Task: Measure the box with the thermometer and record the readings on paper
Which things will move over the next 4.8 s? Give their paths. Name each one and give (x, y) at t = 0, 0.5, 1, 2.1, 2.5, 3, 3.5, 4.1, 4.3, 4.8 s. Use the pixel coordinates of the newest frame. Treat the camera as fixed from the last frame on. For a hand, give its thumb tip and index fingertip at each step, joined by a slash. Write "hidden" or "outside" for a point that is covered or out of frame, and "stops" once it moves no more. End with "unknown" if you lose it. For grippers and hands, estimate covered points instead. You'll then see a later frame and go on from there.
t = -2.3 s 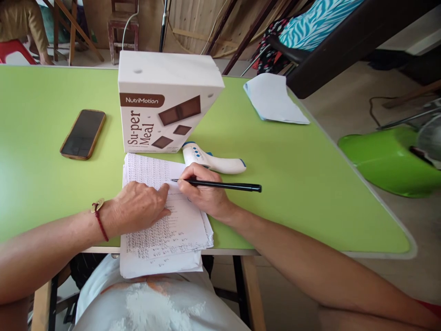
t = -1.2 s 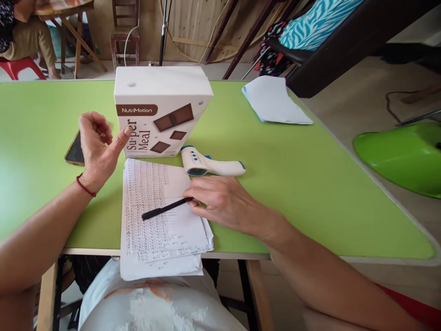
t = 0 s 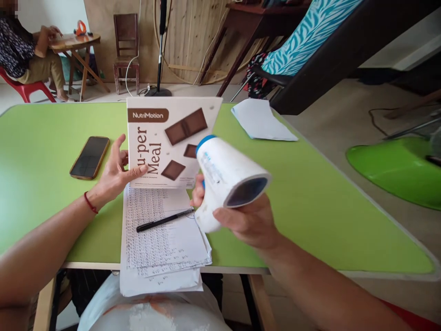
white NutriMotion Super Meal box: (169, 143) (171, 151) (171, 151) (171, 151) (150, 128) (155, 133) stops
white and blue infrared thermometer: (224, 179) (192, 182) (190, 181) (190, 180) (201, 164) (195, 176) (199, 179) stops
black pen: (165, 220) (165, 220) (165, 220) (165, 220) (165, 220) (165, 220) (165, 220) (210, 199) (209, 200) (207, 203)
left hand: (147, 168)/(131, 135) (153, 179)/(146, 150) (153, 180)/(148, 155) (154, 180)/(148, 155) (139, 162)/(128, 134) (137, 162)/(125, 135) (154, 187)/(156, 183) (166, 227)/(160, 211) stops
right hand: (205, 209)/(203, 196) (182, 204)/(181, 195) (181, 202)/(178, 194) (182, 203)/(177, 191) (197, 189)/(194, 165) (197, 187)/(191, 174) (185, 212)/(185, 216) (177, 200)/(181, 204) stops

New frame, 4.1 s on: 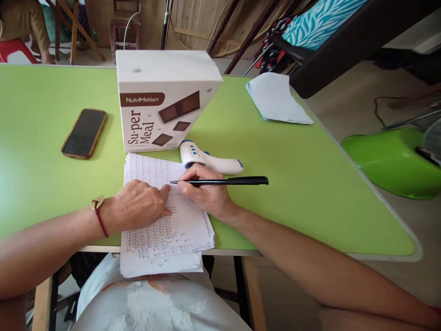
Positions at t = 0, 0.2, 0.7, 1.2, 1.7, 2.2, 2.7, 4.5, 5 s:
white and blue infrared thermometer: (207, 161) (207, 161) (207, 161) (207, 161) (207, 161) (207, 161) (207, 161) (207, 161) (198, 157)
black pen: (220, 181) (218, 183) (215, 186) (217, 185) (219, 184) (218, 185) (220, 183) (173, 200) (174, 200)
right hand: (180, 182)/(184, 186) (178, 182)/(182, 187) (176, 184)/(181, 189) (178, 183)/(183, 188) (179, 183)/(183, 188) (180, 183)/(185, 189) (181, 183)/(186, 188) (194, 186)/(188, 191) (204, 166)/(199, 142)

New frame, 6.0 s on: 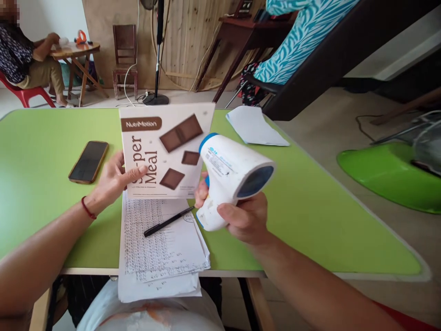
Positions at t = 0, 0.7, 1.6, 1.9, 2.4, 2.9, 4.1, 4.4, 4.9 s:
white NutriMotion Super Meal box: (164, 151) (167, 158) (168, 157) (168, 157) (162, 145) (150, 141) (156, 136) stops
white and blue infrared thermometer: (227, 177) (191, 182) (189, 183) (189, 183) (200, 177) (190, 181) (196, 184) stops
black pen: (170, 221) (170, 221) (170, 221) (170, 221) (170, 221) (170, 221) (215, 205) (211, 208) (211, 209)
left hand: (149, 169)/(143, 156) (154, 176)/(145, 164) (155, 179)/(146, 164) (154, 185)/(144, 168) (149, 172)/(142, 154) (138, 166)/(130, 146) (168, 238)/(156, 232) (163, 233)/(156, 232) (163, 232)/(156, 232)
right hand: (213, 206)/(210, 199) (182, 207)/(179, 195) (178, 210)/(177, 195) (178, 209)/(175, 193) (188, 209)/(182, 192) (194, 192)/(188, 175) (180, 205)/(181, 210) (177, 205)/(180, 213) (177, 206)/(179, 213)

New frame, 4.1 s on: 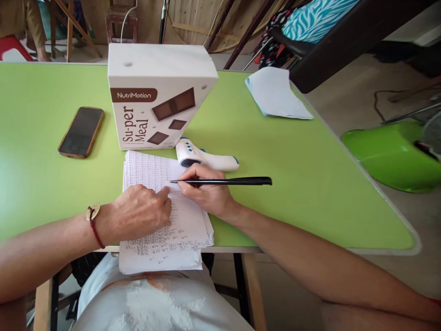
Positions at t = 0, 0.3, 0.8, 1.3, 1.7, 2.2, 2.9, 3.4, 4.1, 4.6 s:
left hand: (166, 214)/(155, 208) (162, 210)/(154, 209) (162, 209)/(154, 209) (159, 208)/(154, 209) stops

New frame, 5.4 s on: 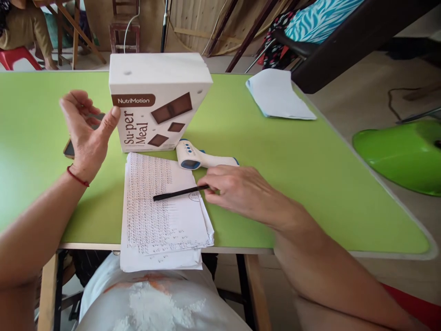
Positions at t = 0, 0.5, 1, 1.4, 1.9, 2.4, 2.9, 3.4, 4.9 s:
white NutriMotion Super Meal box: (158, 103) (151, 106) (160, 107) (167, 125) (168, 124) (169, 123) (169, 122) (169, 121) (154, 98)
white and blue infrared thermometer: (202, 158) (195, 156) (227, 165) (193, 176) (188, 182) (187, 182) (187, 182) (187, 182) (195, 158)
black pen: (182, 192) (161, 201) stops
left hand: (121, 114)/(97, 101) (141, 141)/(117, 100) (149, 145)/(130, 116) (152, 151)/(139, 127) (153, 152)/(140, 125) (153, 153)/(141, 126) (154, 151)/(141, 128) (154, 150)/(143, 128) (122, 122)/(97, 98)
right hand: (208, 186)/(204, 193) (200, 169)/(193, 154) (204, 204)/(198, 187) (179, 200)/(180, 188) (177, 202)/(173, 194) (174, 203)/(173, 194) (175, 206)/(173, 192) (176, 206)/(176, 193) (196, 169)/(191, 152)

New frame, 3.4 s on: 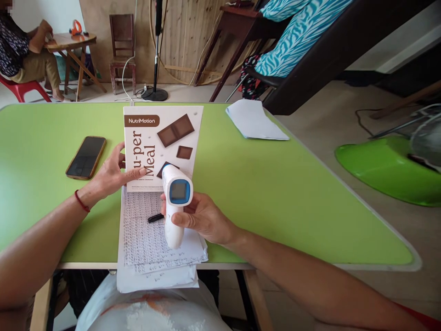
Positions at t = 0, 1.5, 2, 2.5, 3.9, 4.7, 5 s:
white NutriMotion Super Meal box: (161, 147) (148, 131) stops
white and blue infrared thermometer: (176, 200) (188, 177) (193, 178) stops
black pen: (157, 217) (157, 217) (174, 207) (211, 196) (203, 203) stops
left hand: (149, 171)/(140, 151) (121, 148)/(101, 129) unknown
right hand: (169, 222)/(170, 210) (190, 187)/(184, 171) (195, 203)/(200, 212) (177, 201)/(179, 200) (177, 203)/(180, 209) stops

